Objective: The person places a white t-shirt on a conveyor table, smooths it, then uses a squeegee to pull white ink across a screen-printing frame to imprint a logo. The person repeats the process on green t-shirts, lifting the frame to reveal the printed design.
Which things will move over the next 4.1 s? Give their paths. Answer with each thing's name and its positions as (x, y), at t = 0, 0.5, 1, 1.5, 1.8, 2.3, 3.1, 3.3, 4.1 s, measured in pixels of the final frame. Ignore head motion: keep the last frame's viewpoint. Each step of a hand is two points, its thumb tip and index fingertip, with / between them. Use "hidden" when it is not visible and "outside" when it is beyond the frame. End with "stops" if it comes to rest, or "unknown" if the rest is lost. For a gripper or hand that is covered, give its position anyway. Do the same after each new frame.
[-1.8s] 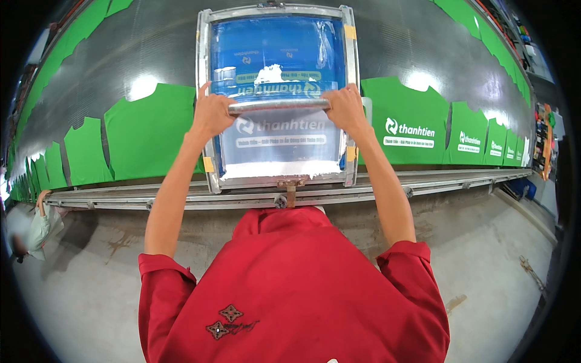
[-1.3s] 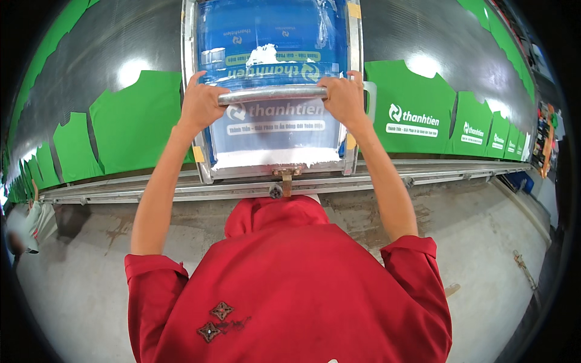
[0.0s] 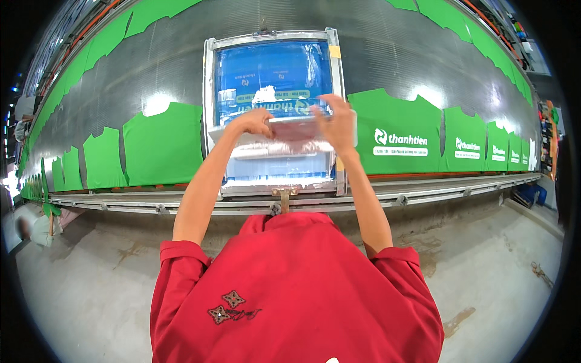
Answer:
metal-handled squeegee: (283, 132) (269, 149) (278, 186) (277, 185) (275, 183) (271, 176) (269, 164) (270, 188) (266, 119)
left hand: (272, 140)/(270, 126) (262, 158)/(273, 145) (270, 190)/(279, 179) (272, 186)/(282, 177) (266, 185)/(276, 172) (225, 183)/(229, 171) (224, 171)/(229, 161) (226, 198)/(232, 185) (225, 123)/(227, 118)
right hand: (315, 109)/(324, 103) (360, 99)/(355, 110) (359, 103)/(358, 112) (357, 103)/(355, 110) (355, 104)/(362, 102) (323, 174)/(314, 165) (319, 164)/(313, 157) (318, 190)/(313, 182) (321, 119)/(314, 114)

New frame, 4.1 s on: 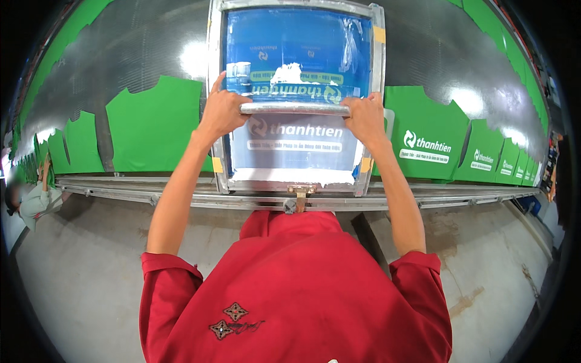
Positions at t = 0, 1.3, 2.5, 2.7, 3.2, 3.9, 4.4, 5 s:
metal-handled squeegee: (294, 109) (298, 154) (295, 193) (295, 184) (288, 188) (284, 189) (294, 100) (286, 161)
blue mesh screen-printing frame: (296, 93) (296, 93) (301, 97) (293, 88) (283, 85) (291, 90) stops
left hand: (249, 110)/(252, 103) (289, 152)/(293, 138) (287, 199)/(297, 190) (289, 188)/(298, 179) (285, 188)/(295, 183) (239, 195)/(244, 177) (229, 106)/(238, 95) (229, 170)/(237, 154)
right hand: (353, 114)/(346, 108) (306, 154)/(309, 145) (416, 106)/(408, 113) (403, 98)/(398, 107) (390, 97)/(385, 105) (329, 196)/(331, 179) (356, 110)/(347, 99) (342, 163)/(335, 155)

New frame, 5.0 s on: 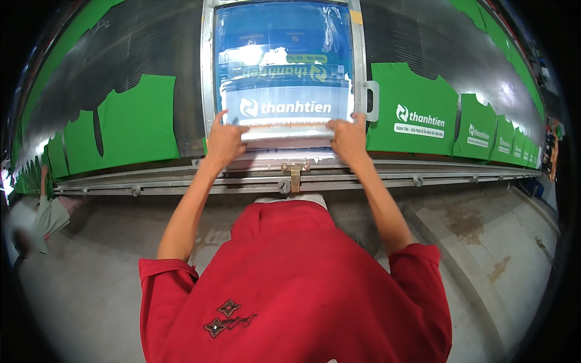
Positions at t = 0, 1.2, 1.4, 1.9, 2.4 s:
metal-handled squeegee: (287, 134) (285, 87) (285, 101) (285, 145) (281, 127)
left hand: (240, 143)/(247, 130) (238, 94)/(242, 86) (238, 107)/(244, 97) (242, 149)/(242, 138) (276, 136)/(274, 124)
right hand: (336, 136)/(329, 128) (337, 92)/(329, 84) (336, 102)/(327, 93) (328, 148)/(327, 139) (283, 128)/(288, 118)

